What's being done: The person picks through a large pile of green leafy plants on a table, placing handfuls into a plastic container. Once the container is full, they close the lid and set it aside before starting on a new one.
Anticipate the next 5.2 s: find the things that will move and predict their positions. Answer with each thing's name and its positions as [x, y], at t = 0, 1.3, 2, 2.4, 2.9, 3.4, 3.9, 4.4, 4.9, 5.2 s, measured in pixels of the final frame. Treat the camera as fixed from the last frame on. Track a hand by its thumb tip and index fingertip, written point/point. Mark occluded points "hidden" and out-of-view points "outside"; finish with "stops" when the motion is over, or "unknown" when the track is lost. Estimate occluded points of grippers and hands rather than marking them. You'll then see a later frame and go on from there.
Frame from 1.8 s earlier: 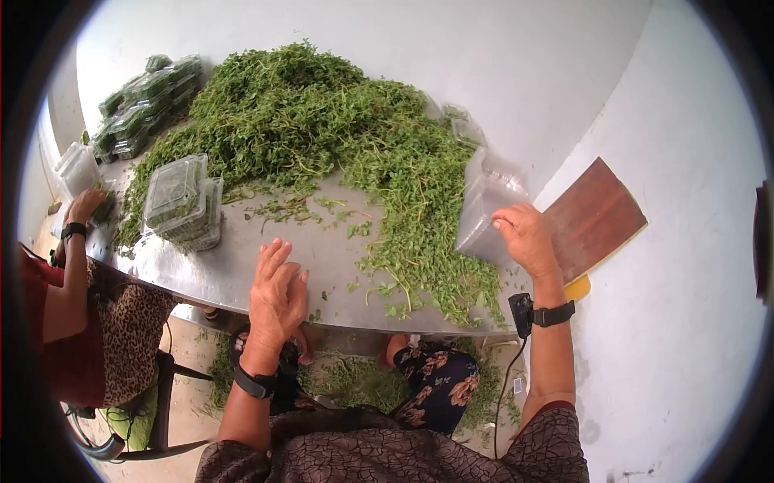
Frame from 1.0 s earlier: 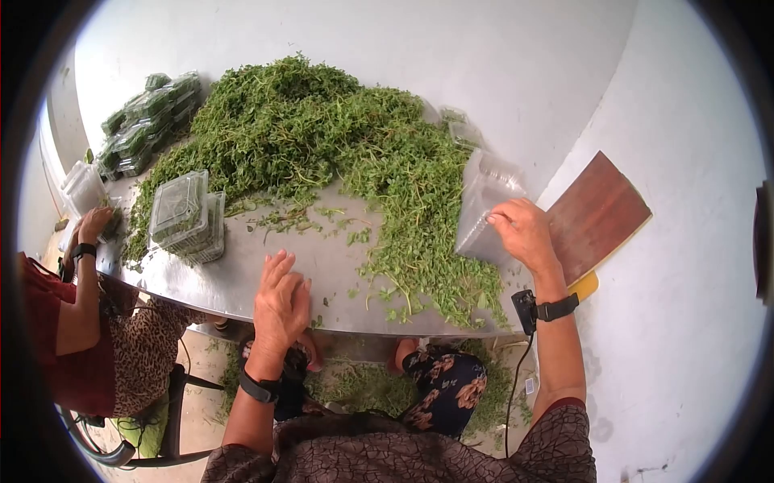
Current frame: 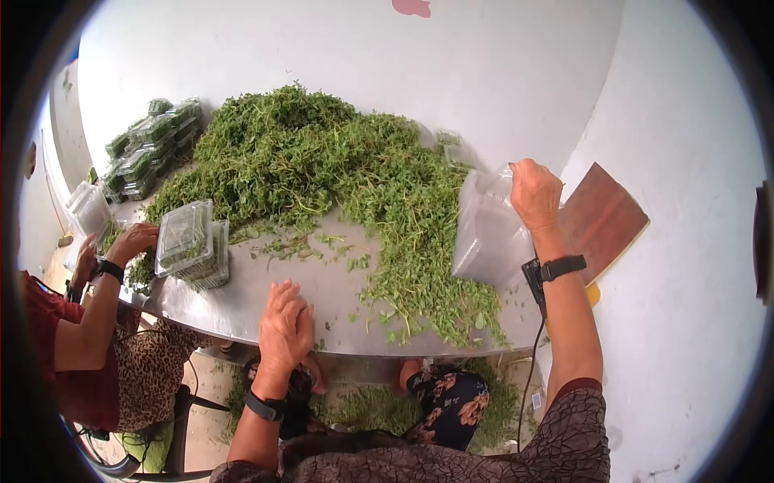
clear plastic clamshell container: [493, 217] [501, 206] [475, 207] [386, 280] [354, 281] [331, 313] [309, 293] [304, 284] [313, 282] [315, 265]
left hand: [304, 311]/[303, 305] [471, 275]/[490, 242] [462, 270]/[461, 246] [359, 286]/[394, 266] [326, 309]/[331, 280] [292, 309]/[301, 282] [277, 288]/[274, 255] [301, 353]/[308, 313] [296, 326]/[308, 299] [323, 311]/[329, 287]
right hand: [508, 167]/[520, 175] [513, 159]/[524, 167] [571, 200]/[560, 196] [428, 346]/[433, 327] [390, 357]/[390, 347] [387, 327]/[396, 306] [372, 325]/[372, 298] [371, 328]/[370, 309] [370, 330]/[369, 314] [371, 332]/[366, 316]

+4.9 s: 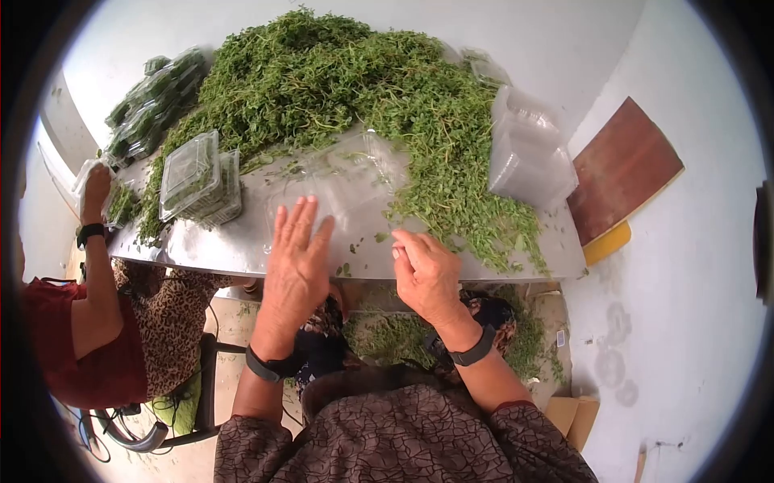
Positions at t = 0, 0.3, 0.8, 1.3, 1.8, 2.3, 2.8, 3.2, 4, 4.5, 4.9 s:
clear plastic clamshell container: [333, 199] [335, 182] [321, 175] stops
loose leafy scraps: hidden hidden hidden hidden hidden hidden [452, 217] [452, 217] [452, 217] [452, 220] [483, 291]
left hand: [316, 252]/[329, 220] [347, 233]/[352, 206] [338, 230]/[342, 203] [338, 231]/[338, 206] [336, 231]/[339, 209] [335, 232]/[337, 213] [335, 232]/[335, 214] [335, 232]/[333, 216] [340, 233]/[340, 218] [340, 233]/[339, 217] unknown
right hand: [399, 252]/[397, 233] [401, 253]/[394, 236] [424, 237]/[423, 213] [500, 224]/[508, 223] [533, 225]/[532, 224] [530, 237]/[531, 237] [510, 220]/[510, 215] [487, 205]/[485, 201] [440, 162]/[441, 149] [422, 203]/[426, 170] [498, 273]/[494, 246]

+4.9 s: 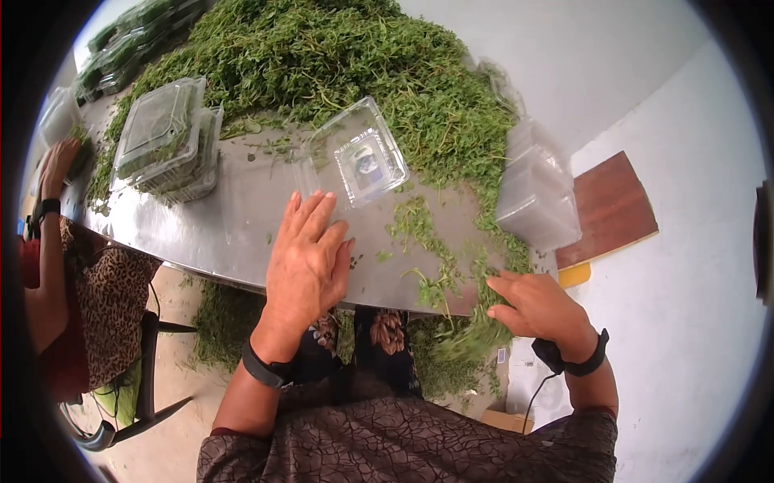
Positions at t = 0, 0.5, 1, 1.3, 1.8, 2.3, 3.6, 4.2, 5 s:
clear plastic clamshell container: [324, 171] [324, 171] [323, 175] [319, 183] [315, 192] [323, 200] stops
handful of leafy greens: hidden hidden hidden hidden [437, 145] [450, 160] [458, 177] [495, 156] [370, 214]
right hand: [495, 312]/[492, 282] [416, 258]/[412, 216] [493, 323]/[499, 287] [492, 239]/[489, 191] [434, 157]/[434, 122] [468, 148]/[465, 133] [469, 176]/[469, 170] [520, 150]/[513, 134] [444, 184]/[448, 163]

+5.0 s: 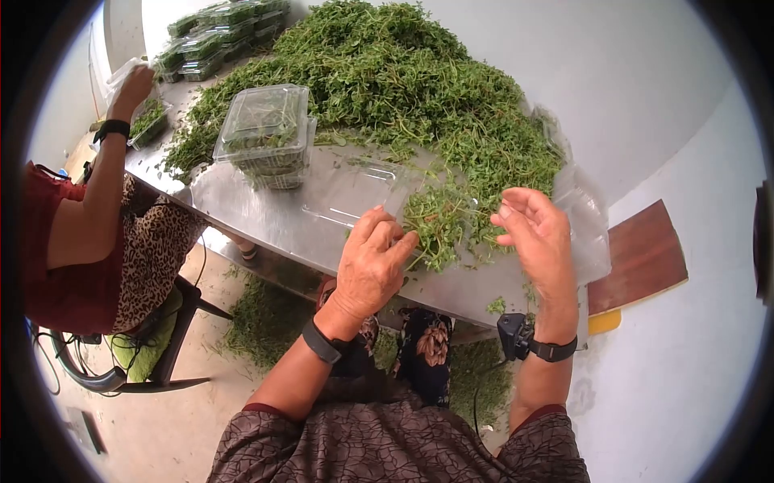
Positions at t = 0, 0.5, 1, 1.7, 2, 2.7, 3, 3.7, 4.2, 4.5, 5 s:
clear plastic clamshell container: [393, 211] [393, 211] [393, 211] [393, 211] [393, 211] [393, 211] [393, 211] [408, 202] [415, 207] [423, 209] [424, 208]
handful of leafy greens: [435, 225] [435, 225] [435, 225] [435, 225] [435, 225] [441, 220] [437, 220] [443, 222] [450, 219] [449, 226] [452, 218]
handful of leafy greens: hidden hidden [496, 176] [513, 180] [452, 206] hidden hidden hidden hidden hidden hidden
left hand: [392, 256]/[414, 236] [389, 253]/[416, 222] [389, 258]/[417, 229] [391, 259]/[414, 228] [388, 258]/[412, 226] [428, 272]/[433, 240] [422, 246]/[417, 228] [441, 231]/[432, 218] [462, 245]/[443, 240] [445, 249]/[443, 218] [445, 244]/[426, 245]
right hand: [499, 206]/[503, 191] [507, 201]/[520, 180] [482, 171]/[493, 148] [528, 152]/[524, 149] [492, 205]/[487, 190] [442, 282]/[446, 253] [441, 283]/[447, 257] [441, 289]/[447, 265] stops

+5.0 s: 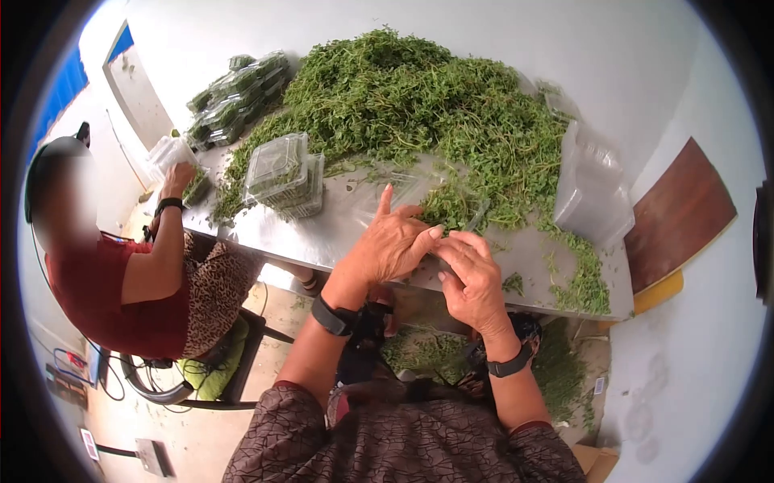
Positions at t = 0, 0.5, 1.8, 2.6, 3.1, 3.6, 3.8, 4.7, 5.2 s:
left hand: [434, 230]/[429, 237] [434, 227]/[435, 232] [409, 245]/[414, 219] [408, 245]/[419, 219] [415, 249]/[419, 217] [443, 254]/[432, 227] [445, 255]/[429, 231] [426, 250]/[420, 211] [426, 252]/[415, 210]
right hand: [448, 272]/[437, 249] [448, 273]/[435, 249] [462, 201]/[457, 190] [462, 209]/[448, 203] [452, 218]/[440, 208] [468, 216]/[457, 211] [482, 201]/[470, 198] [504, 174]/[504, 153] [492, 173]/[492, 155]

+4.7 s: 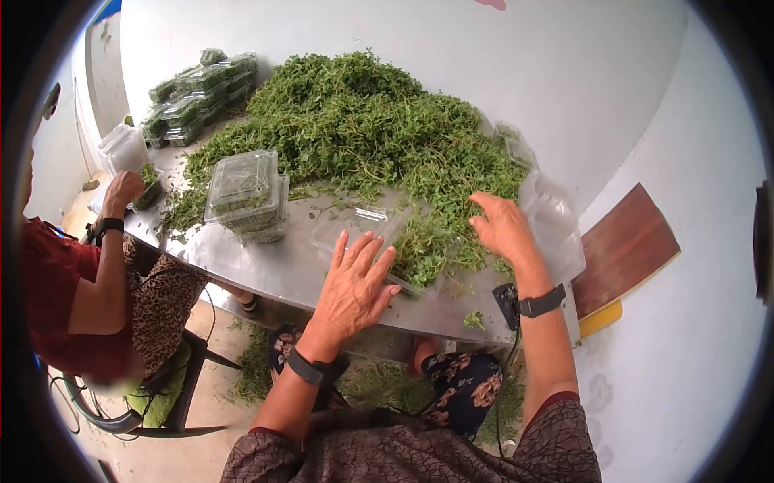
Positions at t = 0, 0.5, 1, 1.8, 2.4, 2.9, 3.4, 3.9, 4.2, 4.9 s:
handful of leafy greens: hidden [453, 207] [457, 188] [444, 191] [425, 240] [418, 243] [418, 243] [418, 243] [418, 243] hidden
handful of leafy greens: hidden hidden hidden hidden hidden hidden [427, 181] [439, 183] [453, 189] [424, 246]
right hand: [472, 219]/[473, 199] [453, 214]/[454, 195] [465, 172]/[460, 162] [457, 177]/[456, 160] [456, 231]/[444, 203] [466, 206]/[463, 183] [417, 194]/[430, 171] [451, 179]/[456, 177] [469, 171]/[482, 173] [458, 238]/[460, 224]

